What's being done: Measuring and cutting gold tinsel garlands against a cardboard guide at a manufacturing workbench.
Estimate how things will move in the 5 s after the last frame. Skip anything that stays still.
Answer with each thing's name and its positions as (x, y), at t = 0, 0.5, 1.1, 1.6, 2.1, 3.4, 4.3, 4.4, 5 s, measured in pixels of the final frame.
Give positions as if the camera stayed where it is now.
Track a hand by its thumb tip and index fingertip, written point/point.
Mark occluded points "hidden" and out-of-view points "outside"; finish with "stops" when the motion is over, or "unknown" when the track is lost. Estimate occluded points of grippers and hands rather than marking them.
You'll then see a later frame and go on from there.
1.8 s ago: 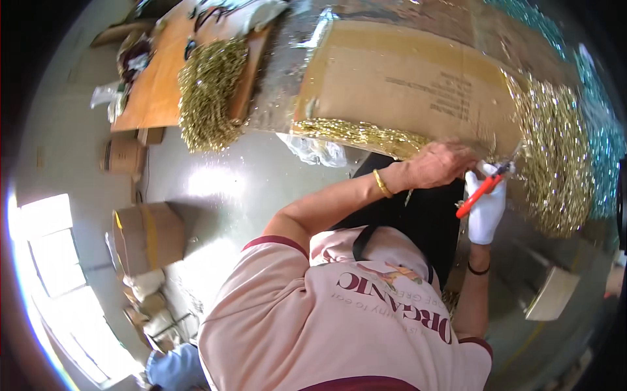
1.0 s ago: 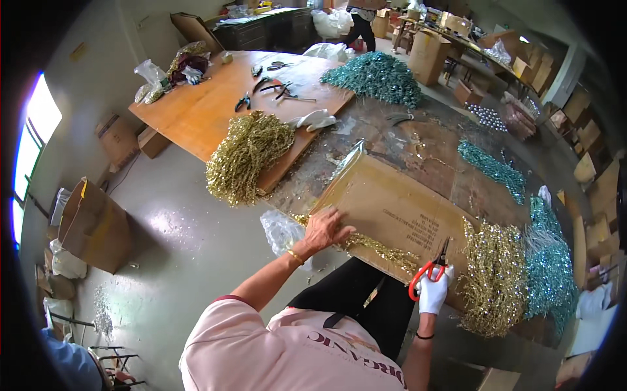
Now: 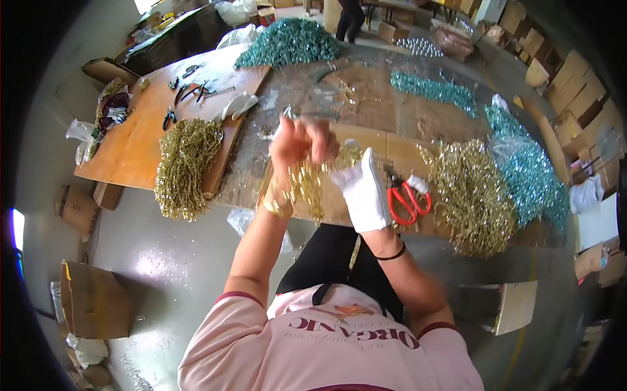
gold tinsel bundle: (313, 181) (325, 205) (164, 154) hidden hidden hidden hidden hidden hidden
gold tinsel bundle: hidden hidden hidden hidden hidden (416, 190) (408, 254) (407, 252) (412, 256)
left hand: (265, 119)/(306, 147) (325, 251)/(339, 233) (145, 204)/(146, 192) (165, 220)/(155, 208) (385, 204)/(398, 197) (412, 188)/(415, 179) (381, 295)/(393, 280) (379, 292)/(388, 278) (384, 285)/(393, 273)
right hand: (359, 158)/(332, 159) (337, 164)/(325, 155) (200, 91)/(201, 93) (400, 179)/(400, 171) (432, 208)/(434, 201) (414, 192)/(422, 180) (383, 200)/(400, 197) (391, 204)/(403, 205) (404, 236)/(412, 231)

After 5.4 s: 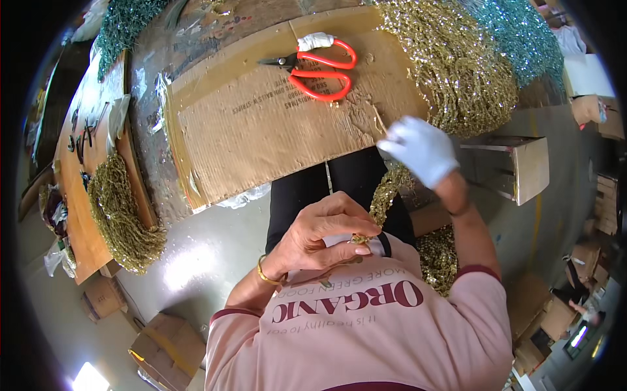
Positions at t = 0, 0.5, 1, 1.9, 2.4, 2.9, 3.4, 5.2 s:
red-handled scissors: (313, 68) (311, 67) (323, 50) stops
gold tinsel bundle: (386, 194) (394, 186) (391, 174) (362, 191) (316, 166) (291, 163) (292, 147) (291, 199)
left hand: (365, 254)/(373, 232) (376, 249)/(387, 230) (370, 241)/(378, 221) (328, 218)/(324, 193) (203, 197)/(206, 180) (207, 194)/(204, 186) (193, 199)/(188, 190) (191, 227)/(188, 221)
right hand: (382, 143)/(391, 139) (352, 87)/(344, 82) (369, 67)/(376, 59) (381, 190)/(373, 172) (416, 153)/(411, 142) (387, 140)/(386, 127) (442, 108)/(437, 83) (372, 202)/(362, 185)

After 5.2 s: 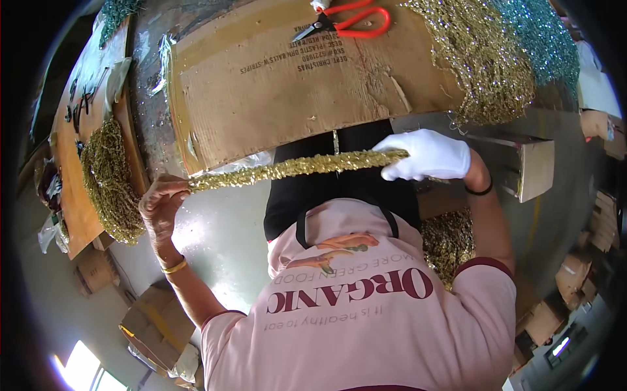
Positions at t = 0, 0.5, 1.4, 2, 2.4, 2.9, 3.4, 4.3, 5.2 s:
gold tinsel bundle: (299, 167) (297, 127) (276, 129) (278, 131) (276, 133) (289, 128) (290, 131) (293, 132) (287, 128)
left hand: (186, 193)/(184, 186) (194, 168)/(192, 159) (189, 164)/(190, 156) (191, 166)/(190, 159) (189, 167)/(191, 160) (170, 144)/(172, 128) (368, 117)/(373, 110) (369, 118)/(375, 115) (371, 114)/(373, 106)
right hand: (386, 178)/(375, 160) (392, 115)/(386, 96) (394, 108)/(384, 90) (395, 109)/(385, 93) (396, 109)/(384, 93) (385, 113)/(380, 96) (386, 114)/(384, 96) (383, 33)/(378, 19) (384, 108)/(388, 102)

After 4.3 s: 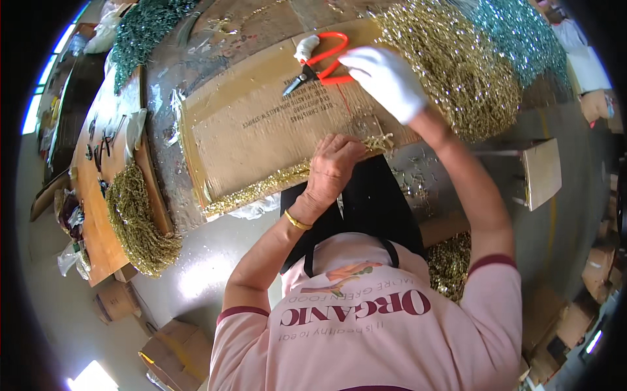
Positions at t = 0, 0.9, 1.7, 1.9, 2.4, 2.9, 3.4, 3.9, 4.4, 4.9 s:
red-handled scissors: (318, 65) (318, 65) (331, 55) (396, 66) (397, 199) (393, 194) stops
right hand: (353, 73)/(346, 60) (368, 143)/(371, 136) (332, 44)/(328, 34) (376, 76)/(363, 64) (383, 199)/(377, 202) (380, 196)/(377, 200) (369, 196)/(378, 207) (367, 209)/(369, 193) (368, 189)/(379, 197) (369, 190)/(377, 203)

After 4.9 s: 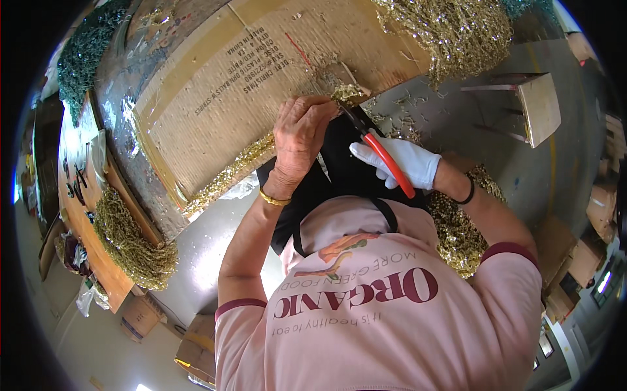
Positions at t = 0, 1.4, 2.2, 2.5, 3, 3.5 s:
right hand: (355, 152)/(367, 162) (354, 160)/(369, 153) (350, 150)/(375, 143) (352, 147)/(374, 151) (358, 153)/(372, 150) (358, 151)/(388, 160)

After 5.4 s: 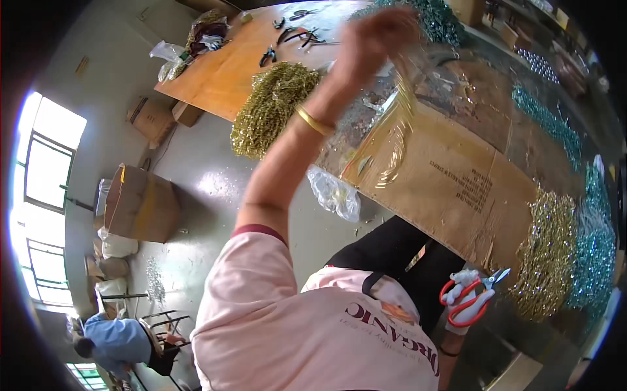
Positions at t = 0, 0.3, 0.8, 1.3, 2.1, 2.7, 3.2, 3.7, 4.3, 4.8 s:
red-handled scissors: (471, 296) (466, 291) (464, 294) (444, 289) (454, 321) (533, 306) (537, 247) (541, 222) (561, 248) (561, 248)
gold tinsel bundle: (403, 117) (282, 34) (259, 113) hidden hidden hidden hidden hidden hidden hidden
gold tinsel bundle: hidden hidden hidden hidden (522, 219) (547, 231) (563, 209) (520, 68) (516, 168) (479, 179)
left hand: (407, 33)/(411, 22) (220, 50)/(209, 47) (219, 135)/(212, 132) (232, 133)/(215, 128) (512, 194)/(515, 188) (551, 206)/(552, 203) (577, 143)/(579, 137) outside (546, 123)/(542, 113) (468, 114)/(462, 110)
right hand: (496, 294)/(470, 271) (489, 286)/(461, 268) (487, 289)/(461, 273) (451, 284)/(446, 277) (469, 315)/(465, 300) (548, 300)/(547, 280) (539, 233)/(538, 236) (542, 215)/(553, 225) (554, 151)/(565, 123) (478, 227)/(481, 207)

